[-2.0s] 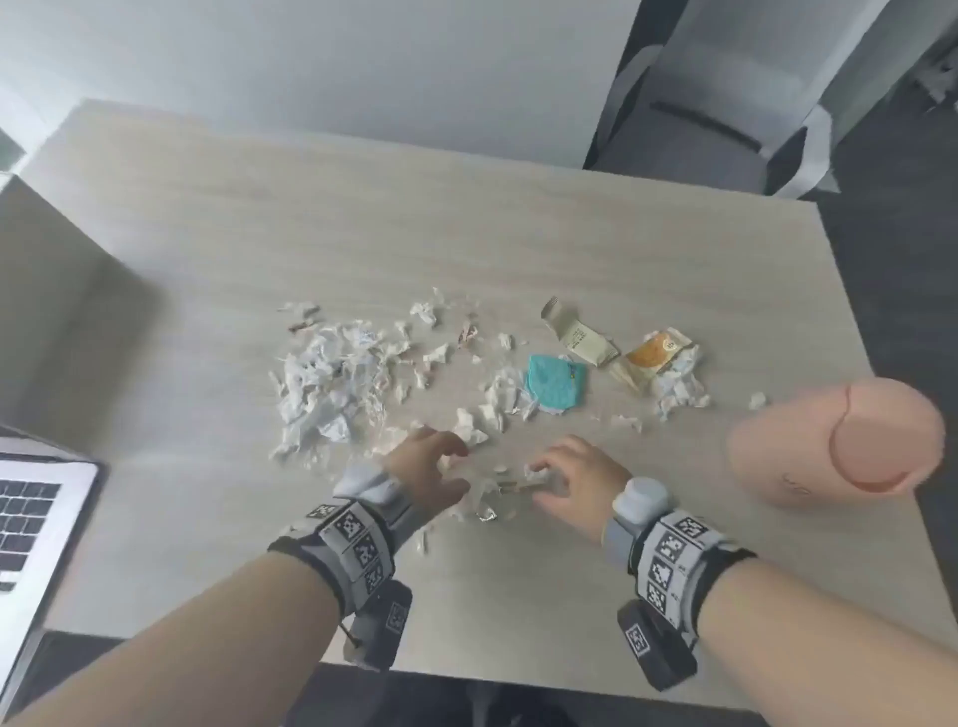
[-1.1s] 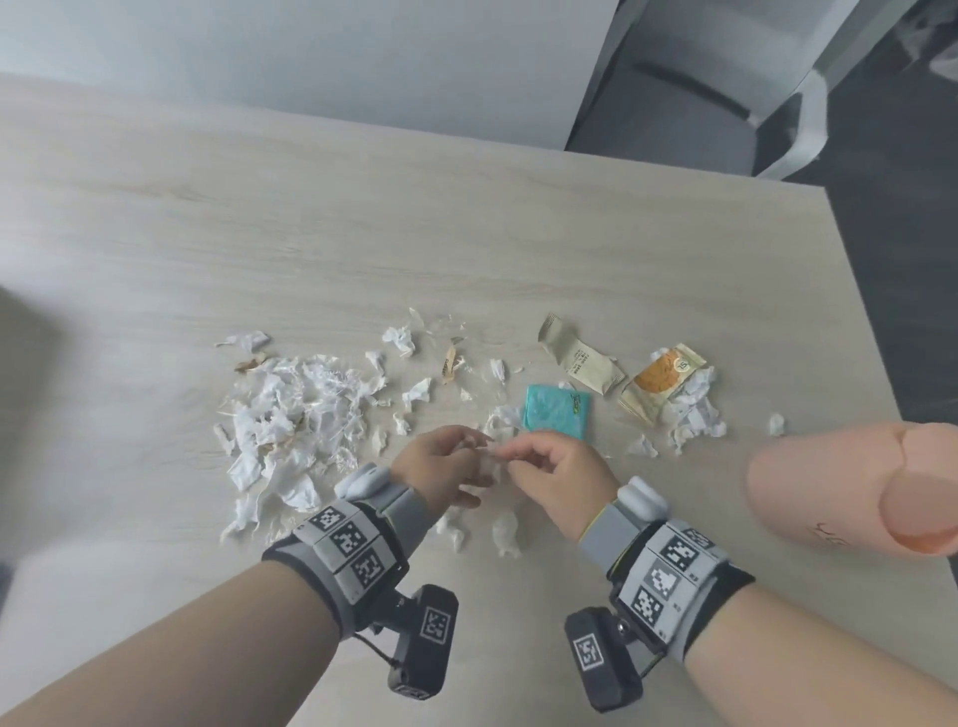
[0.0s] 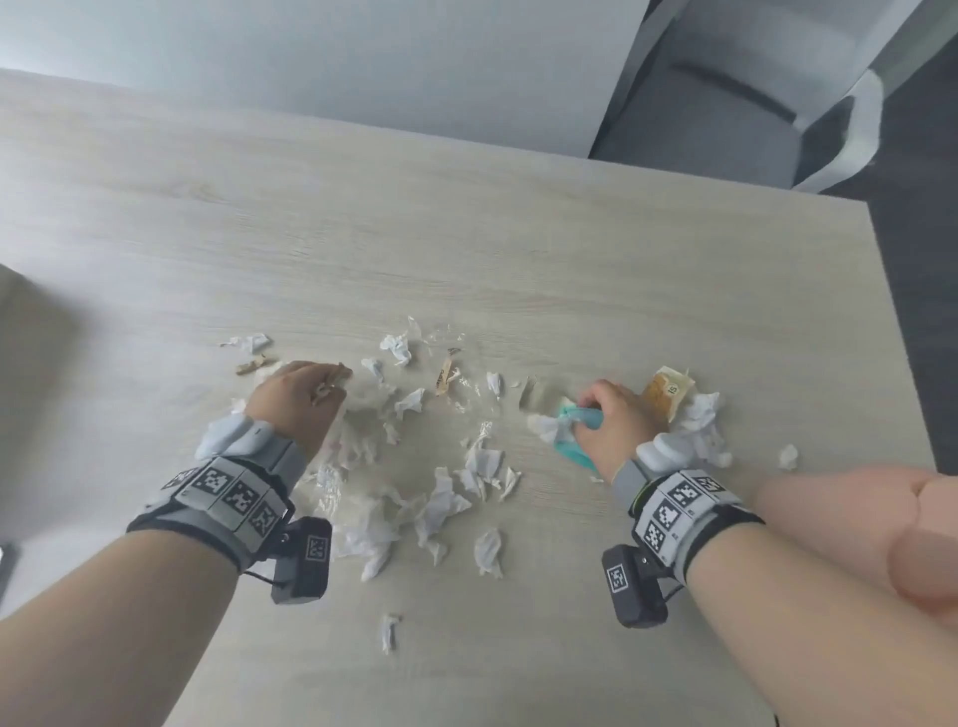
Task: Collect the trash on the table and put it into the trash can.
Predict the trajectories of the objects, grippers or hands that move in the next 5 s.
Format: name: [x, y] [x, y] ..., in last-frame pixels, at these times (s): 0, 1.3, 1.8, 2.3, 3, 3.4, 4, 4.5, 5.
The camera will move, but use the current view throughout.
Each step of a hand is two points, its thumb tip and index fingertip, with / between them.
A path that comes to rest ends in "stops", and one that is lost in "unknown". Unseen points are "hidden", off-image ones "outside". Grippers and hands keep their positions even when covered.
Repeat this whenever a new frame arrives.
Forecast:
teal packet: [576, 432] [648, 503] [698, 533] [793, 538] [796, 564] [859, 610] [936, 600] outside hidden
orange and cream wrapper: [668, 393] [679, 459] hidden hidden [772, 602] [859, 643] outside outside hidden
long beige wrapper: [542, 397] [560, 567] hidden hidden hidden hidden hidden hidden hidden
pile of white paper scraps: [356, 480] [297, 454] stops
pink trash can swing lid: [928, 547] [928, 547] [928, 547] [928, 547] [928, 547] [928, 547] [928, 547] outside [931, 519]
left hand: [340, 383]/[345, 369] [582, 456]/[592, 456] [724, 517]/[715, 529] [784, 555]/[826, 522] [784, 581]/[796, 575] [912, 657]/[886, 606] outside outside [948, 530]/[949, 519]
right hand: [579, 422]/[580, 410] [665, 485]/[676, 497] [739, 508]/[691, 502] [766, 551]/[764, 524] [825, 604]/[825, 575] [942, 601]/[898, 613] outside outside [957, 607]/[924, 586]

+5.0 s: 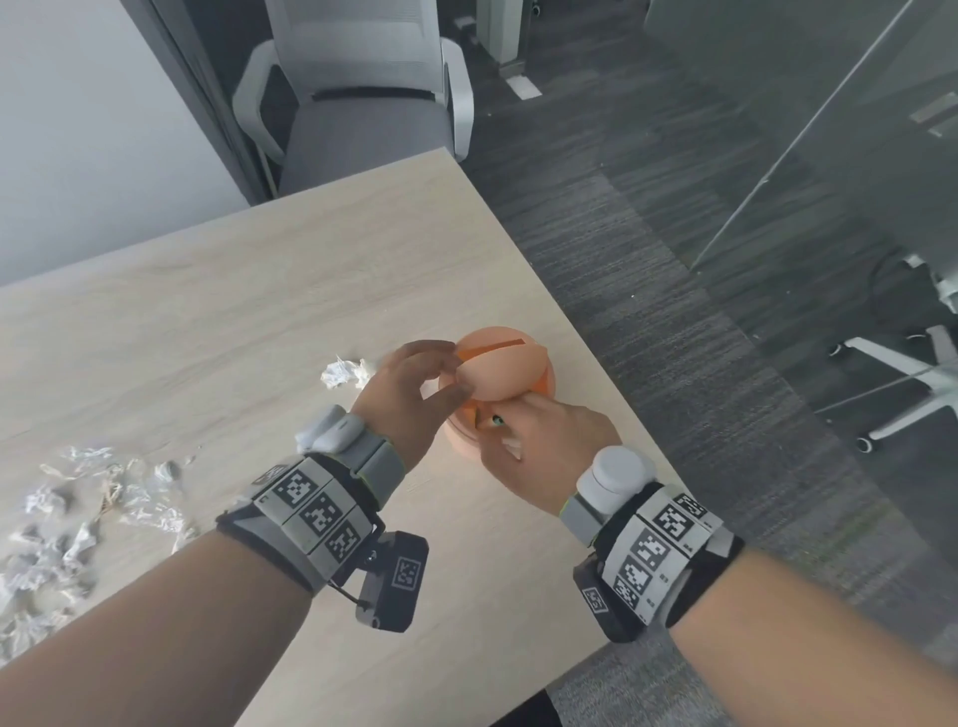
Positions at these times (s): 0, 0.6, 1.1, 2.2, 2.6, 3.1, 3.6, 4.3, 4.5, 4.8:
long beige wrapper: hidden hidden [256, 558] [135, 535] [130, 556] [60, 605] [141, 613] [91, 629] [90, 621] [175, 591]
pile of white paper scraps: [52, 562] [52, 562] [52, 562] outside [11, 641] [37, 612] stops
crumpled clear plastic and tissue: hidden hidden hidden [72, 693] outside [69, 686] [97, 661] [76, 642] [117, 627] [189, 584]
left hand: [466, 381]/[467, 372] [460, 377]/[464, 358] [221, 486]/[232, 468] outside outside outside/[12, 722] [34, 688]/[38, 723] outside [75, 591]/[50, 585] [150, 589]/[142, 566]
right hand: [490, 434]/[488, 428] [494, 441]/[497, 444] [382, 515]/[371, 500] [139, 514]/[156, 512] [144, 532]/[129, 517] [85, 581]/[52, 582] [148, 590]/[148, 578] [105, 608]/[92, 587] [102, 598]/[94, 581] [187, 565]/[184, 561]

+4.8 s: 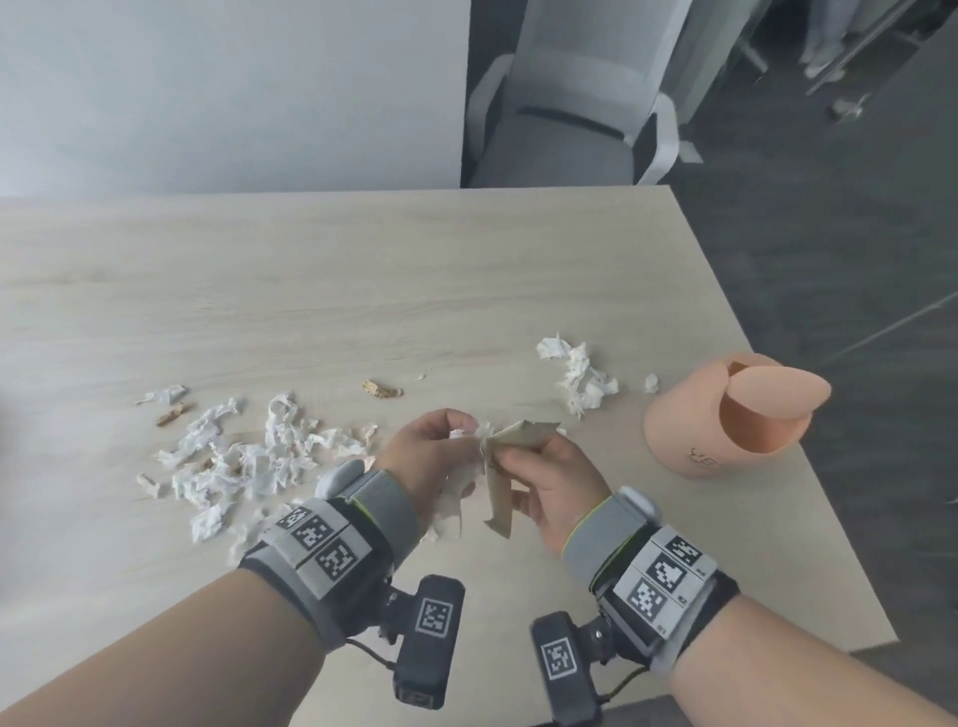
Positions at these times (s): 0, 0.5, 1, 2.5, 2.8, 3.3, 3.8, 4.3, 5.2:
long beige wrapper: [506, 468] [639, 463] [727, 465] [704, 457] [716, 449] [786, 428] [750, 433] hidden hidden
crumpled clear plastic and tissue: [461, 472] [588, 431] [661, 472] [661, 458] [673, 442] hidden hidden hidden hidden
left hand: [479, 459]/[484, 439] [607, 460]/[614, 433] [707, 477]/[714, 452] [698, 413]/[714, 427] [706, 376]/[715, 424] [761, 388]/[764, 423] [744, 433]/[784, 369] [729, 445]/[770, 357] [587, 421]/[590, 351]
right hand: [490, 453]/[485, 450] [616, 434]/[624, 420] [692, 442]/[668, 445] [685, 474]/[683, 451] [696, 474]/[710, 446] [789, 450]/[793, 448] [754, 436]/[740, 441] [732, 467]/[727, 434] [694, 502]/[681, 491]

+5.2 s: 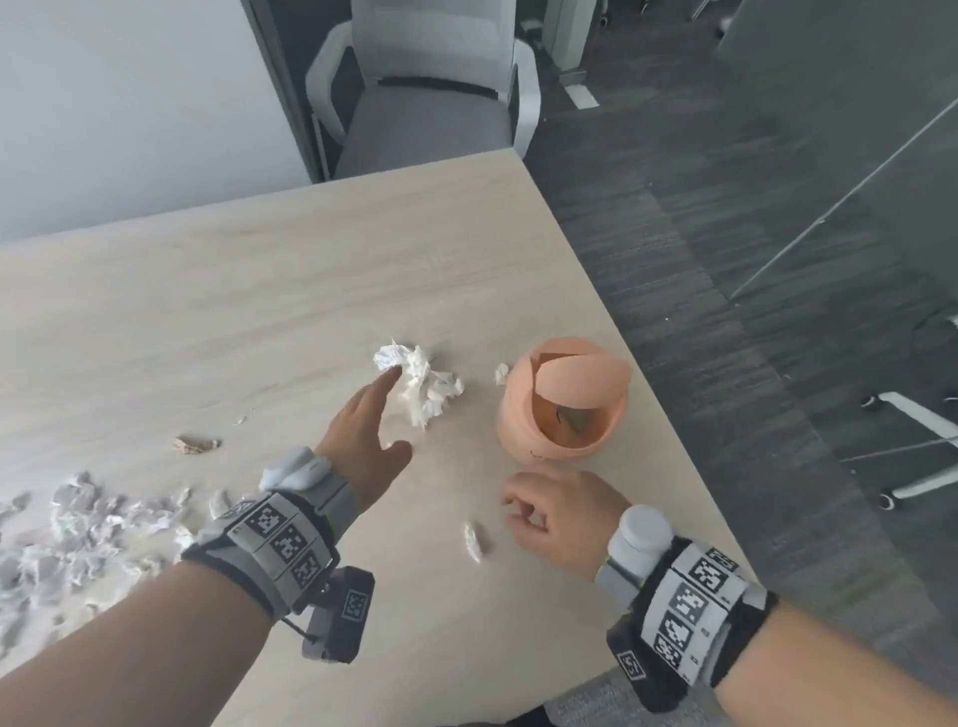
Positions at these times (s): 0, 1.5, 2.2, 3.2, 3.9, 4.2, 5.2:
pile of white paper scraps: [82, 540] [83, 570] [107, 581] [165, 565] [147, 594] [203, 558] [176, 519]
left hand: [402, 442]/[394, 364] [44, 534]/outside [144, 510]/[111, 454] [133, 527]/[86, 497] [155, 720]/[64, 596] [154, 631]/[94, 547] [184, 600]/[183, 591]
right hand: [514, 512]/[504, 501] [402, 373]/[449, 349] [413, 372]/[465, 346] [192, 540]/[197, 469] [154, 547]/[165, 495] [288, 531]/[311, 482] [233, 600]/[232, 598]

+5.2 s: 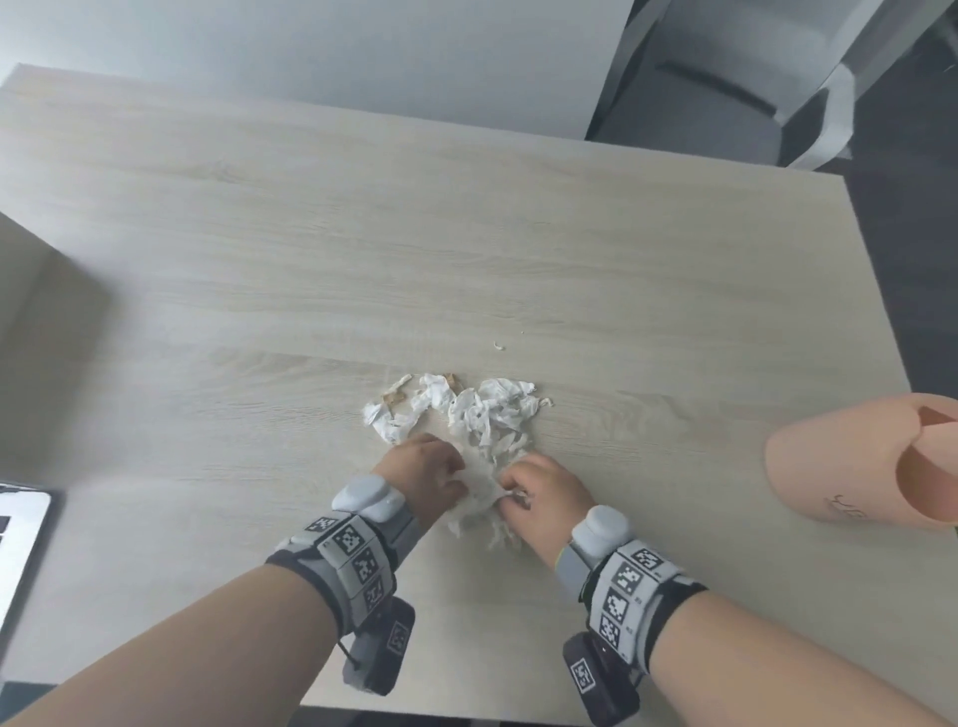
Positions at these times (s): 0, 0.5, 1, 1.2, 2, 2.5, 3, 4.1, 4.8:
pile of white paper scraps: [464, 417] [464, 417] [464, 417] [464, 417] [464, 417] [464, 417] [464, 417] [465, 412] [484, 444]
wad of white paper scraps: [482, 487] [617, 456] [819, 481] [929, 507] [891, 532] hidden hidden hidden hidden
left hand: [466, 479]/[464, 470] [600, 458]/[602, 453] [797, 481]/[791, 467] [887, 487]/[895, 488] [890, 512]/[886, 507] [895, 511]/[891, 516] [898, 490]/[934, 486] [423, 412]/[414, 356] [364, 448]/[362, 400]
right hand: [498, 498]/[498, 496] [632, 449]/[625, 450] [831, 489]/[821, 465] [923, 505]/[937, 496] [898, 515]/[884, 522] [912, 516]/[907, 521] [900, 590]/[896, 552] [602, 469]/[625, 416] [516, 359]/[537, 324]

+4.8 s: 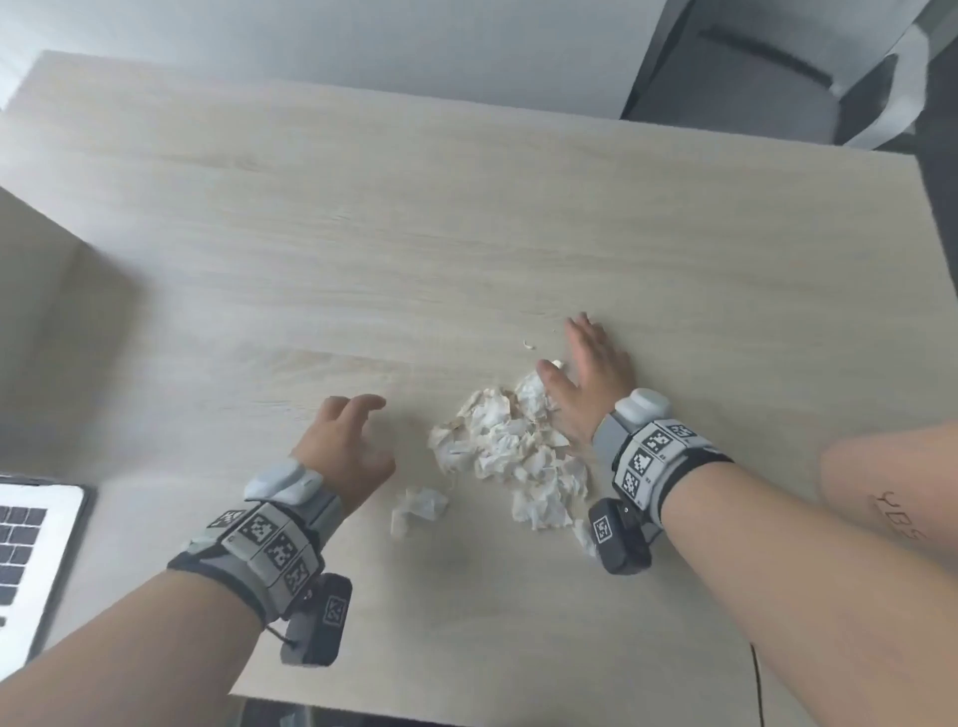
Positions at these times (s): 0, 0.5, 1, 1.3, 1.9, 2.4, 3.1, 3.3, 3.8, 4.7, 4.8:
pile of white paper scraps: [509, 447] [501, 461] [508, 465] [508, 465] [561, 460] [728, 494] [941, 495] [945, 494] [919, 479] hidden hidden
left hand: [385, 451]/[384, 401] [442, 488]/[451, 426] [437, 488]/[460, 449] [471, 479]/[487, 457] [537, 468]/[547, 463] [728, 496]/[747, 480] outside outside outside outside outside
right hand: [544, 361]/[567, 321] [525, 448]/[523, 398] [580, 537]/[564, 495] [543, 499]/[536, 471] [575, 474]/[580, 470] [752, 499]/[758, 481] outside outside outside outside outside

